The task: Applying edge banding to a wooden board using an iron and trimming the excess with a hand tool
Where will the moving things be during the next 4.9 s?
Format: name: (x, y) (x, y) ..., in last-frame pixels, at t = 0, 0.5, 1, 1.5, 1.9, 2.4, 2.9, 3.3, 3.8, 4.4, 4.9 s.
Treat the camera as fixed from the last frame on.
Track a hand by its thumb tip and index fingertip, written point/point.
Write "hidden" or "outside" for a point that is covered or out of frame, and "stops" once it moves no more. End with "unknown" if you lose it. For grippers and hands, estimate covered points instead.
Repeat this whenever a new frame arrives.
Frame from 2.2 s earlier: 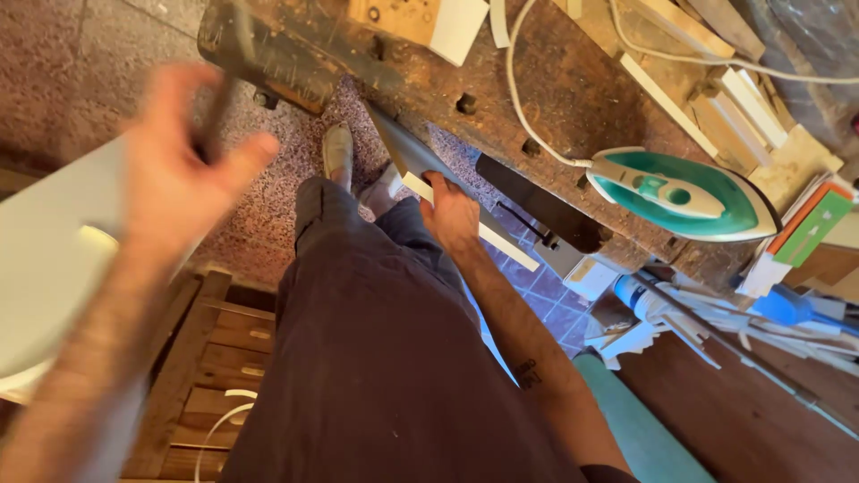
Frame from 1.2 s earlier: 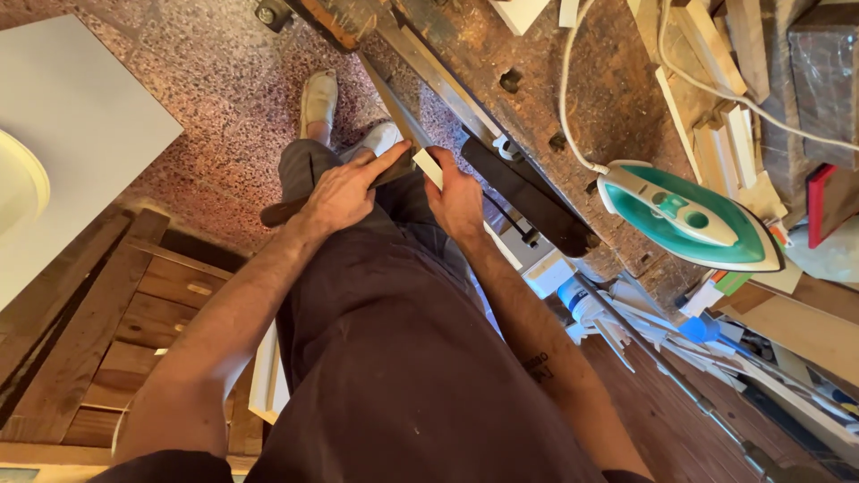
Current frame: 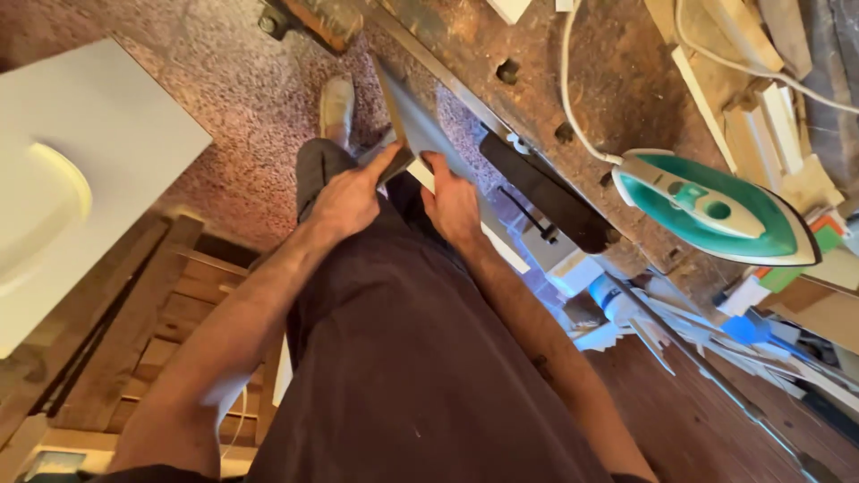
white laminated board: (429, 148) (454, 165) (476, 172) (459, 159) (454, 157) (465, 160) (490, 176) (518, 190) (539, 199) (543, 205) (558, 221)
wide chisel with dark wooden handle: (342, 208) (315, 204) (315, 178) (306, 135) (303, 122) (303, 125) (327, 153) (348, 180) (372, 167) (425, 184) (533, 224)
left hand: (370, 186)/(394, 139) (340, 194)/(367, 148) (357, 193)/(413, 180) (350, 155)/(402, 162) (348, 152)/(400, 167) (362, 160)/(409, 168) (400, 186)/(426, 178) (406, 199)/(433, 178) (412, 190)/(442, 179) (472, 213)/(471, 192) (552, 244)/(546, 238)
right hand: (426, 184)/(426, 153) (465, 217)/(473, 200) (473, 224)/(474, 206) (464, 211)/(461, 196) (455, 219)/(456, 198) (459, 212)/(459, 192) (467, 213)/(469, 189) (542, 231)/(568, 223) (558, 237)/(582, 226) (553, 238)/(578, 233) (554, 234)/(576, 234)

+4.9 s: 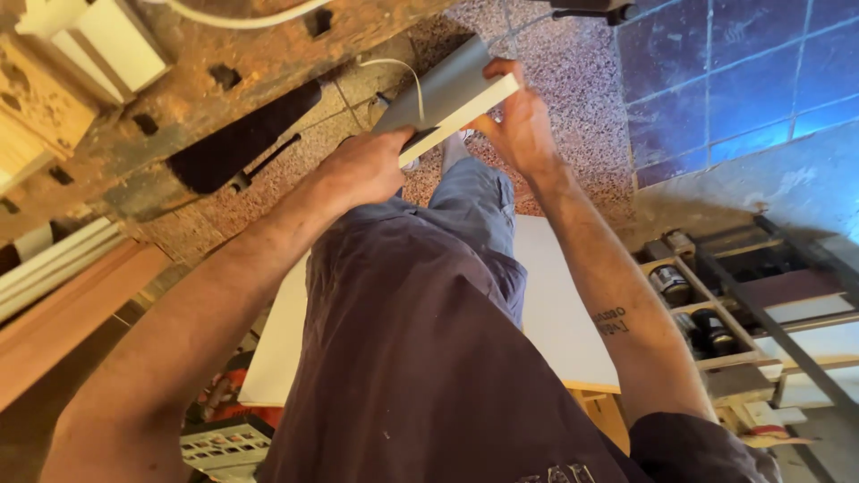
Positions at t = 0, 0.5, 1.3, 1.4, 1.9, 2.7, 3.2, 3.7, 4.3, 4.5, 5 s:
white laminated board: (443, 97) (441, 138) (478, 111) (466, 111) (425, 126) (328, 150) (337, 170) (394, 197) (471, 213) (478, 212) (481, 212)
wide chisel with dark wooden handle: (336, 185) (413, 128) (377, 196) (370, 204) (324, 225) (254, 242) (209, 298) (174, 291) (318, 258) (331, 256) (336, 247)
left hand: (396, 165)/(415, 148) (486, 116)/(490, 109) (439, 181)/(413, 146) (428, 185)/(398, 155) (382, 205)/(360, 172) (284, 221)/(273, 194) (222, 266)/(222, 251) (209, 263)/(231, 235) (377, 273)/(402, 254) (390, 275)/(413, 257) (390, 272)/(412, 256)
right hand: (463, 110)/(491, 74) (467, 119)/(503, 79) (558, 95)/(547, 94) (578, 86)/(567, 91) (541, 146)/(538, 143) (373, 195)/(359, 177) (395, 204)/(382, 198) (453, 246)/(446, 231) (489, 256)/(488, 253) (489, 257)/(490, 255) (495, 254)/(488, 245)

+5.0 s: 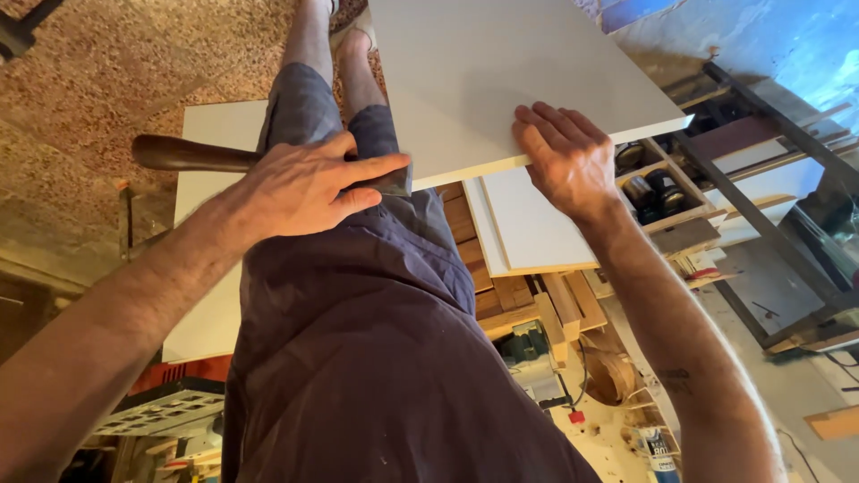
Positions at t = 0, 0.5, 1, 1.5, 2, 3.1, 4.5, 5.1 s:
white laminated board: (503, 74) (510, 74) (509, 67) (484, 70) (485, 89) (482, 95) (527, 11) outside
wide chisel with dark wooden handle: (272, 162) (278, 165) (312, 170) (351, 144) (355, 165) (370, 153) (205, 217) (80, 216)
left hand: (379, 195)/(406, 161) (392, 192)/(421, 155) (417, 177)/(393, 126) (412, 155)/(405, 137) (427, 187)/(405, 153) (441, 166)/(417, 136) (273, 169)/(254, 157) (216, 149)/(206, 27)
right hand: (526, 142)/(516, 129) (531, 151)/(517, 120) (540, 142)/(521, 117) (519, 123)/(498, 119) (502, 138)/(498, 139) (497, 139)/(493, 142) (621, 97)/(635, 111) (582, 67)/(568, 84)

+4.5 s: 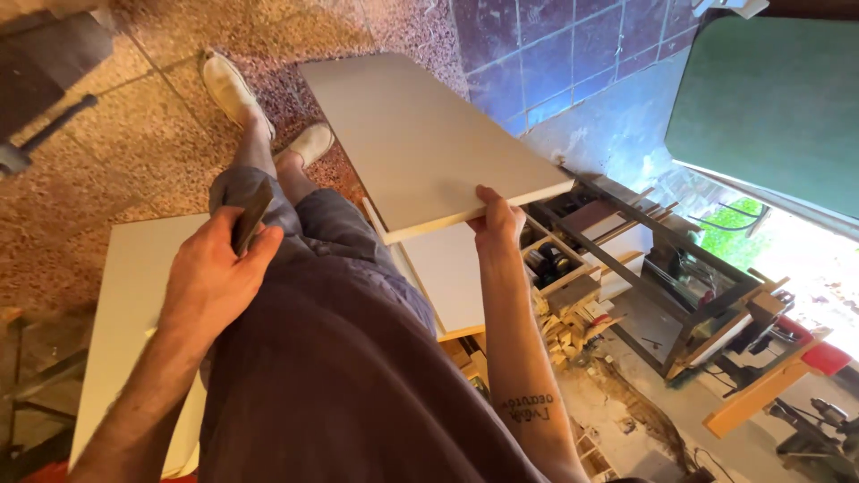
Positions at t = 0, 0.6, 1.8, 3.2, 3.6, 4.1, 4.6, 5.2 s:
white laminated board: (416, 141) (381, 120) (361, 148) (386, 124) (387, 127) (390, 126) (392, 128) (408, 123)
wide chisel with dark wooden handle: (221, 266) (171, 251) (275, 265) (284, 187) (294, 197) (306, 196) (309, 201) (257, 207)
left hand: (273, 229)/(254, 227) (264, 206)/(255, 152) (301, 216)/(285, 181) (351, 143)/(348, 107) (358, 140)/(350, 100) (367, 134)/(357, 93) (372, 141)/(358, 107) (339, 182)/(341, 151)
right hand: (480, 185)/(492, 194) (456, 170)/(450, 182) (381, 207)/(375, 178) (373, 128)/(380, 110) (376, 127)/(380, 107) (374, 124)/(383, 106) (380, 134)/(388, 115) (373, 168)/(372, 150)

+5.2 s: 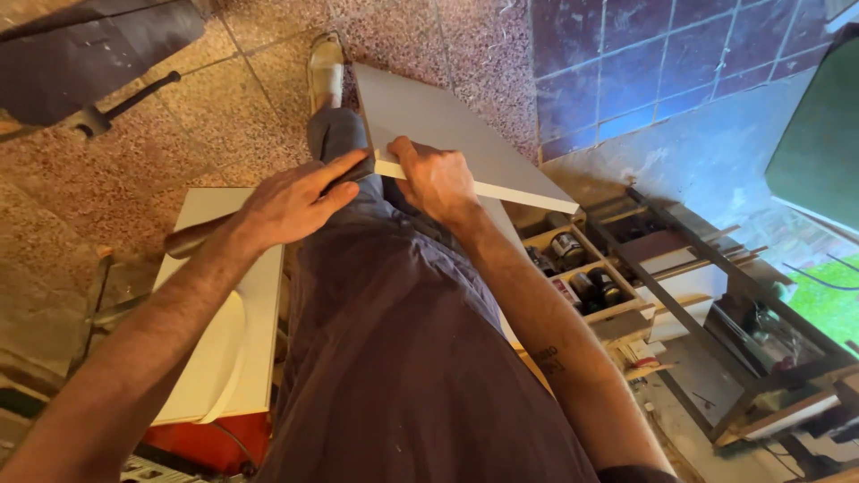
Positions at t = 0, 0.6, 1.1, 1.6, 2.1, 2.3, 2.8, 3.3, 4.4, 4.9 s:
white laminated board: (443, 134) (446, 113) (467, 109) (460, 118) (479, 125) (485, 130) (483, 137) (500, 148) (569, 194) (583, 198)
wide chisel with dark wooden handle: (272, 204) (242, 140) (235, 123) (277, 89) (300, 95) (306, 99) (307, 108) (301, 123) (558, 202) (571, 206)
left hand: (353, 189)/(365, 157) (347, 152)/(365, 132) (344, 125)/(357, 108) (365, 142)/(391, 124) (376, 152)/(404, 135) (376, 153)/(405, 138) (384, 157)/(401, 146) (412, 175)/(415, 155) (595, 231)/(571, 228) (607, 237)/(580, 228)
right hand: (401, 175)/(402, 158) (384, 180)/(396, 135) (401, 130)/(415, 123) (556, 213)/(575, 174) (549, 191)/(578, 184) (546, 192)/(581, 187) (539, 192)/(582, 187) (548, 195)/(584, 196) (555, 219)/(596, 211) (572, 223)/(586, 219)

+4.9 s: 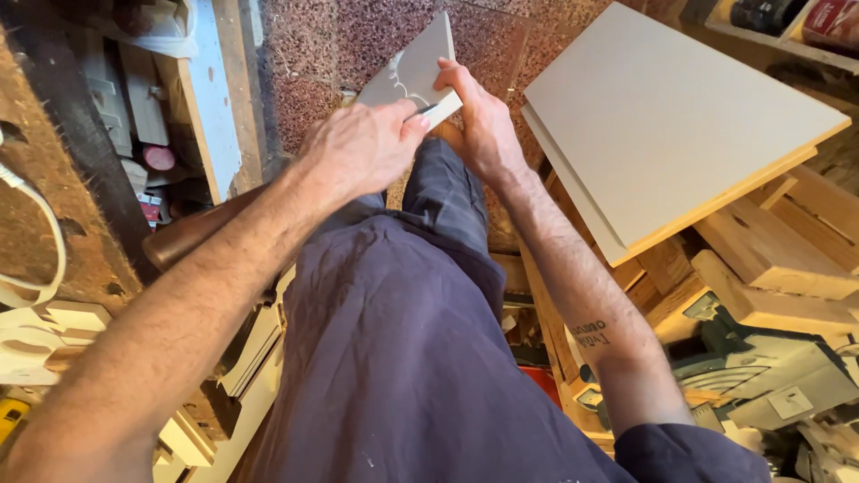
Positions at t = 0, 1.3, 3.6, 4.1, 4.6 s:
white laminated board: (407, 81) (340, 119) (249, 235) (279, 216) (209, 327)
wide chisel with dark wooden handle: (295, 182) (260, 243) hidden hidden hidden
left hand: (424, 119)/(411, 132) (328, 198)/(289, 172) unknown
right hand: (422, 121)/(438, 93) (430, 126)/(424, 97) (278, 245)/(269, 229) (318, 234)/(300, 216) (226, 358)/(208, 327)

